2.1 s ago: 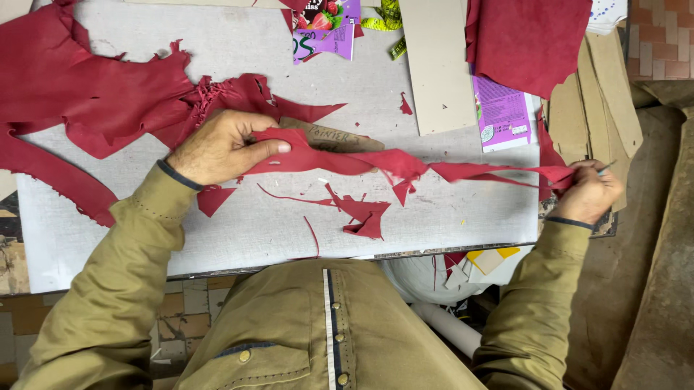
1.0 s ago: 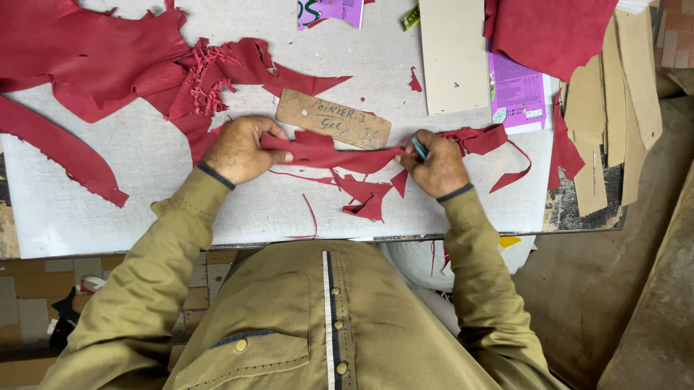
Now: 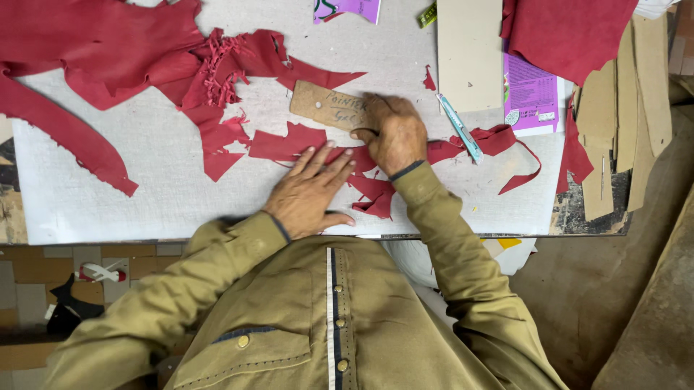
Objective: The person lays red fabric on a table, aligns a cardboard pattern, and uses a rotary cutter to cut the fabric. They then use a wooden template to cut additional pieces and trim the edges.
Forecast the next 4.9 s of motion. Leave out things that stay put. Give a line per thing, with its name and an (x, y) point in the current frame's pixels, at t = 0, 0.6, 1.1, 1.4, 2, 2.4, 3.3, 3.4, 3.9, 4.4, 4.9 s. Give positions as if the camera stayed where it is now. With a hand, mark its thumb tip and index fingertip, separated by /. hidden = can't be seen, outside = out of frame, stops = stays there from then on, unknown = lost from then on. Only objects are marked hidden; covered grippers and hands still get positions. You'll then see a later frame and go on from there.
brown cardboard template with handwriting: (340, 109) (352, 178) (347, 173) (344, 162) (344, 163) (353, 168) (358, 163) (356, 163) (354, 165) (359, 163) (366, 170)
teal utility knife: (460, 128) (460, 128) (460, 128) (460, 128) (460, 128) (460, 128) (460, 128) (460, 128) (460, 128) (507, 116) (330, 101)
narrow ragged red leather strip: (361, 158) (372, 147) (385, 142) stops
left hand: (355, 225)/(350, 161) (308, 205)/(292, 145) (306, 188)/(302, 160) (304, 182)/(297, 161) (303, 180)/(298, 162) (304, 183)/(306, 169) (300, 185)/(310, 168) (301, 184)/(309, 167) (331, 198)/(346, 180) (343, 191)/(349, 168) (349, 190)/(351, 166)
right hand: (354, 136)/(367, 95) (384, 176)/(375, 159) (378, 196)/(402, 172) (408, 156)/(419, 146) (378, 183)/(400, 157) (382, 194)/(394, 172) (392, 188)/(397, 171) (390, 189)/(393, 173) (444, 141)/(457, 120) (509, 108)/(515, 93) (330, 153)/(309, 155)

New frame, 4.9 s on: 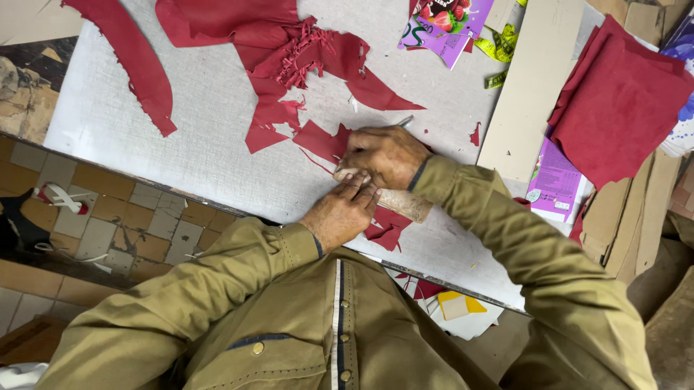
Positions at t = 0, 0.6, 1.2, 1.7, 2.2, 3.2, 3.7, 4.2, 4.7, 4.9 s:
brown cardboard template with handwriting: (390, 197) (353, 169) (392, 197) (341, 109) stops
teal utility knife: (397, 126) (432, 172) (463, 213) (418, 205) (415, 225) (680, 301) (481, 239) (412, 159) (498, 244) (446, 209)
narrow ragged red leather strip: (320, 141) (320, 141) (320, 141) (320, 141) (320, 141) (320, 141) (461, 193) (370, 160) (446, 227) (398, 209)
small jagged red leather scrap: (387, 227) (387, 227) (387, 227) (387, 227) (387, 227) (374, 213) hidden hidden hidden hidden
left hand: (366, 209)/(376, 188) (358, 210)/(363, 199) (356, 190)/(385, 171) (370, 173)/(387, 172) (388, 184)/(394, 176) (381, 264)/(397, 255) (331, 169)/(339, 150) (341, 172)/(343, 146) (395, 201)/(399, 193) (356, 186)/(366, 166)
right hand: (365, 169)/(346, 164) (379, 160)/(369, 149) (468, 224)/(465, 217) (400, 209)/(414, 193) (398, 236)/(400, 217) (647, 264)/(644, 262) (447, 234)/(459, 221) (379, 180)/(396, 160) (470, 245)/(474, 228) (423, 222)/(429, 195)

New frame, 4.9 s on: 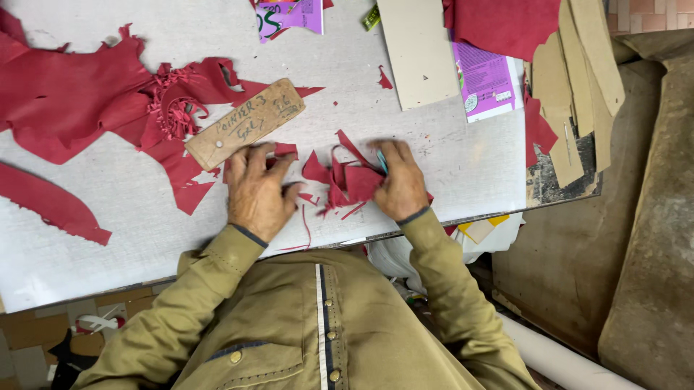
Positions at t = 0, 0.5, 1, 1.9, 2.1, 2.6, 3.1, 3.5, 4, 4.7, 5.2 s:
brown cardboard template with handwriting: (245, 124) (245, 124) (245, 124) (378, 147) (411, 122) stops
teal utility knife: (383, 161) (342, 229) (416, 267) (452, 164) (459, 170) (370, 221) (394, 231) (391, 165) (442, 179) (586, 134) (585, 133)
narrow ragged red leather strip: (352, 181) (299, 227) hidden hidden hidden hidden hidden hidden hidden hidden hidden
large irregular red leather hide: (71, 100) (71, 100) (71, 100) (71, 100) (71, 100) (71, 100) (66, 88) (171, 112) (217, 119) (281, 103) (218, 153)
fringed red leather scrap with pointed tip: (208, 82) (208, 82) (208, 82) (229, 80) (287, 127) (343, 179) hidden hidden hidden hidden hidden
left hand: (298, 184)/(296, 162) (285, 200)/(273, 181) (322, 227)/(343, 207) (246, 96)/(224, 67) (351, 174)/(356, 172) (291, 174)/(280, 124) (173, 152)/(168, 135) (302, 199)/(302, 191) (233, 154)/(216, 147) (112, 148)/(106, 116) (302, 175)/(297, 120)
right hand: (382, 180)/(372, 153) (332, 243)/(337, 221) (422, 249)/(404, 254) (439, 136)/(459, 128) (439, 140)/(446, 135) (372, 225)/(364, 208) (373, 241)/(376, 231) (358, 170)/(361, 175) (420, 164)/(423, 161) (570, 107)/(576, 107) (536, 120)/(540, 124)

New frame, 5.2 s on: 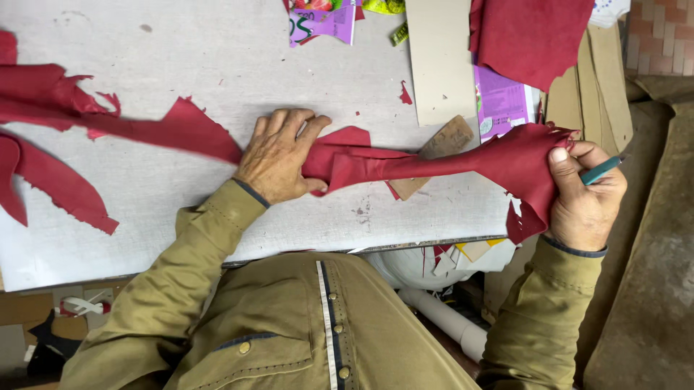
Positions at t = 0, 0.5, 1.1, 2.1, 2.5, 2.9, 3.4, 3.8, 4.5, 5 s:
teal utility knife: (600, 170) (621, 156) (450, 173) (442, 207) (455, 179) (406, 158) (436, 165) (459, 146) (467, 149) (467, 149)
large irregular red leather hide: (233, 149) (246, 185) (205, 80) (189, 117) (183, 108) (187, 110) (193, 108) (184, 108) (260, 189) (260, 189)
tapered red leather panel: outside outside outside outside outside hidden hidden hidden outside (340, 194)
left hand: (317, 180)/(319, 127) (312, 227)/(318, 214) (217, 74)/(188, 5) (252, 185)/(259, 151) (249, 153)/(242, 101) (290, 168)/(283, 145) (350, 229)/(341, 155) (366, 263)/(374, 181) outside (326, 186)/(338, 187)
right hand: (553, 152)/(556, 156) (575, 136)/(575, 139) (431, 170)/(437, 164) (416, 215)/(423, 211) (423, 184)/(433, 162) (384, 168)/(408, 156) (402, 166)/(427, 154) (421, 151)/(460, 120) (404, 181)/(423, 154) (352, 221)/(366, 164)

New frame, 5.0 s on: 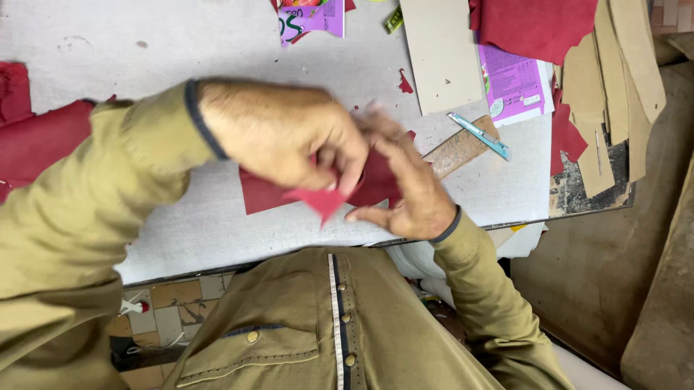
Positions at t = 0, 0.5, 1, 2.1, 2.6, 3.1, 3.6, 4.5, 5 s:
large irregular red leather hide: (258, 193) (258, 193) (258, 193) (208, 113) (269, 160) (226, 140) (290, 146) (290, 148) (303, 133)
tapered red leather panel: (336, 193) (310, 147) (311, 151) (340, 53) stops
left hand: (320, 187)/(333, 187) (249, 122)/(248, 116) (246, 121)/(251, 109) (183, 145)/(160, 111) (190, 163)/(123, 119) (106, 134)/(29, 101) (211, 185)/(201, 172) (130, 202)/(73, 165) (33, 136)/(6, 120)
right hand: (350, 220)/(358, 161) (377, 159)/(378, 148) (387, 165)/(398, 145) (421, 154)/(429, 137) (507, 131)/(526, 111) (362, 114)/(368, 115) (443, 166)/(448, 155) (378, 142)/(393, 120) (477, 100)/(489, 102)

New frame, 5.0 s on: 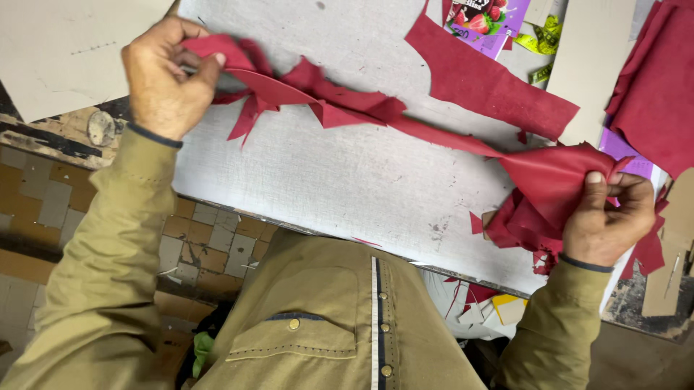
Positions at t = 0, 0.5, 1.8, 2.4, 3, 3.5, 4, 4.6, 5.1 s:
teal utility knife: hidden hidden hidden hidden hidden hidden hidden (588, 220) (565, 205)
large irregular red leather hide: (455, 141) (439, 169) (454, 211) (455, 148) (468, 164) (466, 155) (478, 155) (472, 134) (460, 124)
left hand: (214, 44)/(206, 22) (308, 161)/(292, 128) (416, 156)/(412, 147) (408, 130)/(392, 100) (426, 137)/(422, 119) (389, 135)/(397, 114) (418, 214)/(440, 166) (421, 219)/(444, 168) (397, 137)/(376, 105)
right hand: (590, 180)/(600, 187) (582, 241)/(599, 227) (470, 235)/(486, 224) (456, 187)/(474, 182) (518, 195)/(524, 183) (548, 231)/(598, 231) (562, 199)/(579, 191) (570, 227)/(585, 210) (533, 207)/(540, 197)

